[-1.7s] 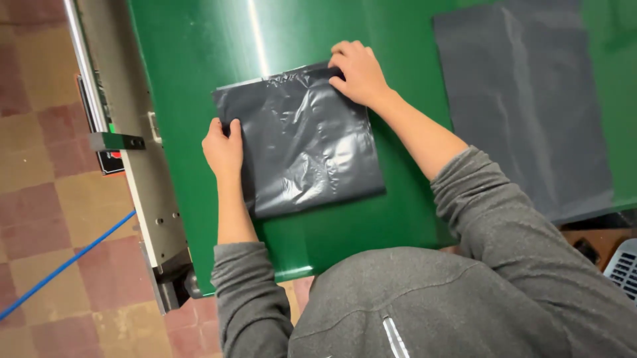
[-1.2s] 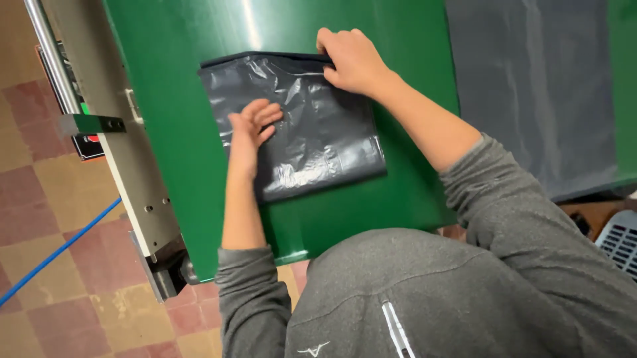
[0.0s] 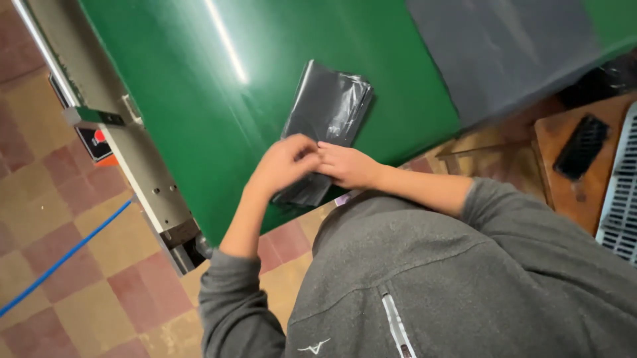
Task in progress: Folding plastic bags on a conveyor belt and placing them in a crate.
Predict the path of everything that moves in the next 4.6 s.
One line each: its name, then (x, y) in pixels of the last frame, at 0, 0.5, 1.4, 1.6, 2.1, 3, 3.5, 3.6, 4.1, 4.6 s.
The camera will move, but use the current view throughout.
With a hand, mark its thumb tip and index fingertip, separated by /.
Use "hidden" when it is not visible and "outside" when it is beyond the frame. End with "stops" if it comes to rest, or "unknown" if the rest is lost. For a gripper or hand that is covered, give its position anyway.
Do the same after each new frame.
dark gray plastic bag: (320, 129) (313, 123) (388, 109) stops
dark gray plastic bag: (503, 45) (503, 45) (577, 81) (579, 53) (523, 32) (563, 8) (600, 29) (609, 43) (601, 55) (455, 73)
left hand: (317, 157)/(315, 151) (287, 127)/(276, 136) (533, 193)/(562, 183) (518, 122)/(518, 122) (454, 8)/(443, 13) (491, 29)/(451, 23) (538, 102)/(527, 96) (582, 72)/(562, 80) (578, 36)/(555, 31) (426, 77)/(416, 72)
right hand: (332, 176)/(309, 169) (344, 130)/(338, 133) (594, 194)/(601, 181) outside outside (603, 40)/(606, 30) (550, 96)/(551, 72) (555, 108)/(547, 96) (609, 74)/(599, 70) (469, 87)/(474, 67)

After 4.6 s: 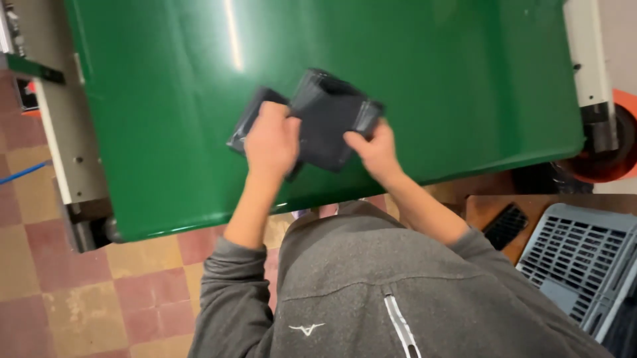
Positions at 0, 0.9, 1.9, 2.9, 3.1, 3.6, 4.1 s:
dark gray plastic bag: (330, 119) (268, 158) outside outside stops
dark gray plastic bag: hidden hidden hidden hidden hidden (344, 70) (367, 117)
left hand: (296, 120)/(286, 113) (264, 146)/(254, 133) outside outside (488, 337)/(520, 327) (333, 262)/(340, 236) (352, 199)/(361, 179)
right hand: (348, 134)/(355, 115) (273, 157)/(293, 110) outside outside (526, 342)/(533, 337) (416, 219)/(405, 208) (426, 198)/(407, 184)

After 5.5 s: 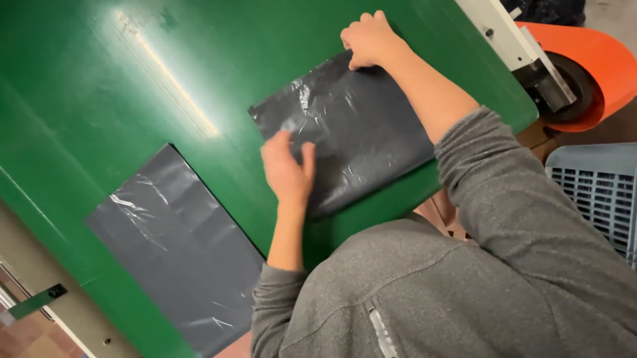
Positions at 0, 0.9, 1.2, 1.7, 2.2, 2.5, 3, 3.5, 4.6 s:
dark gray plastic bag: (343, 134) (353, 141) (360, 143) (372, 152) (371, 169) stops
dark gray plastic bag: (184, 254) (184, 254) (184, 254) (184, 254) (184, 254) (184, 254) (155, 301) (88, 261) (58, 220)
left hand: (308, 145)/(286, 131) (325, 189)/(292, 166) (339, 207)/(338, 202) (345, 154)/(351, 170) (311, 223)/(293, 222) (171, 350)/outside (198, 328)/(202, 328) (96, 282)/(114, 276) (13, 237)/(60, 205)
right hand: (353, 72)/(352, 49) (423, 152)/(417, 146) (409, 185)/(399, 169) (397, 196)/(390, 192) (406, 218)/(403, 218) (316, 293)/(314, 283) (285, 287)/(292, 281) (237, 192)/(232, 204) (97, 173)/(81, 168)

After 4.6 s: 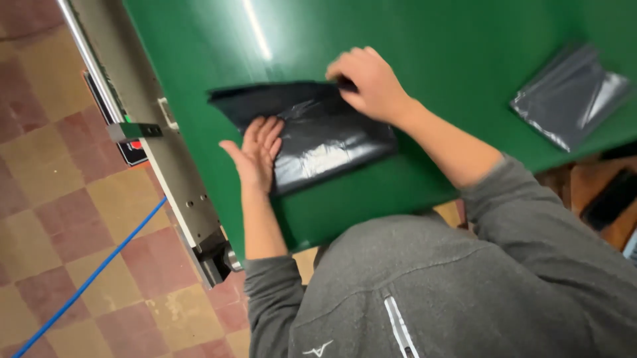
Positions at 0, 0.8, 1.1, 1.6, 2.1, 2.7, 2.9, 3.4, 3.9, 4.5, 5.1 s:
dark gray plastic bag: (314, 134) (353, 145) (355, 130) (491, 129) (547, 99) outside outside outside outside outside hidden
left hand: (229, 138)/(263, 117) (343, 193)/(336, 186) (317, 120)/(320, 130) (465, 126)/(455, 119) (529, 80)/(504, 73) outside outside outside outside outside (547, 298)/(554, 270)
right hand: (343, 91)/(336, 80) (350, 190)/(334, 177) (374, 146)/(363, 143) (507, 130)/(520, 117) (576, 96)/(620, 77) outside outside outside outside outside outside

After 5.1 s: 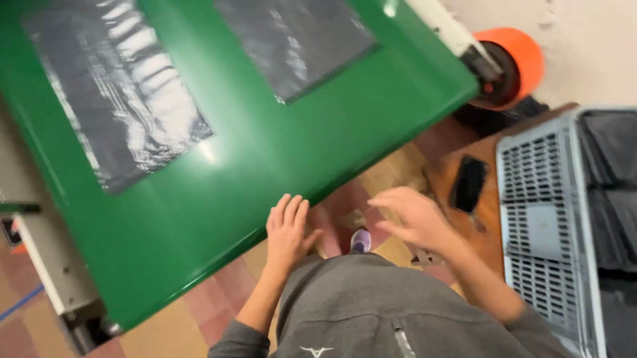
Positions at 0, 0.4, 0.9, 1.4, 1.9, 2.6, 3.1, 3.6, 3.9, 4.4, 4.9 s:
dark gray plastic bag: (117, 85) (117, 85) (74, 147) (147, 185) (139, 175) (126, 192) (161, 203) (156, 191) (149, 227) (205, 232) (205, 232)
dark gray plastic bag: (297, 35) (297, 35) (297, 35) (297, 35) (297, 35) (297, 35) (297, 35) (297, 35) (297, 35) (351, 154) (351, 144)
left hand: (318, 232)/(303, 201) (154, 263)/(130, 242) (53, 255)/(40, 245) (68, 201)/(67, 204) (54, 185)/(42, 182) (71, 237)/(38, 221) (126, 250)/(125, 254) (93, 212)/(88, 226) (158, 243)/(132, 231) (367, 252)/(381, 242) (315, 152)/(314, 150)
right hand: (385, 226)/(378, 201) (218, 228)/(193, 213) (171, 180)/(163, 176) (137, 125)/(136, 121) (135, 122)/(132, 105) (157, 193)/(146, 186) (139, 261)/(119, 250) (164, 202)/(159, 202) (268, 269)/(264, 273) (404, 244)/(397, 230) (427, 121)/(431, 100)

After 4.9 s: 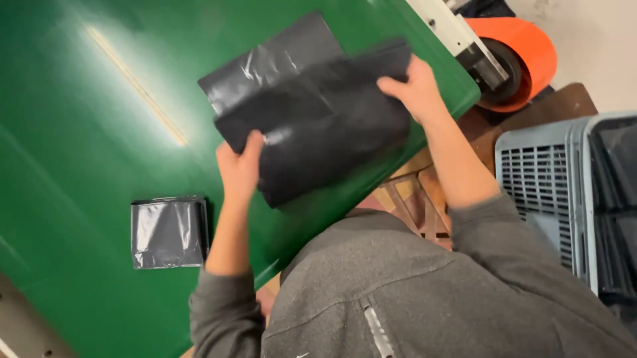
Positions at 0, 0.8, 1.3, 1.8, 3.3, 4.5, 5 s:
dark gray plastic bag: (309, 119) (304, 85) (309, 83) (330, 106) (159, 185) outside outside
left hand: (259, 132)/(258, 130) (262, 85)/(275, 77) (265, 116)/(240, 102) (326, 134)/(323, 137) (133, 187)/(111, 188) (496, 293)/(521, 290) (474, 255)/(486, 247)
right hand: (382, 85)/(383, 61) (319, 21)/(316, 7) (376, 86)/(368, 80) (338, 156)/(324, 144) (171, 191)/(176, 170) outside outside

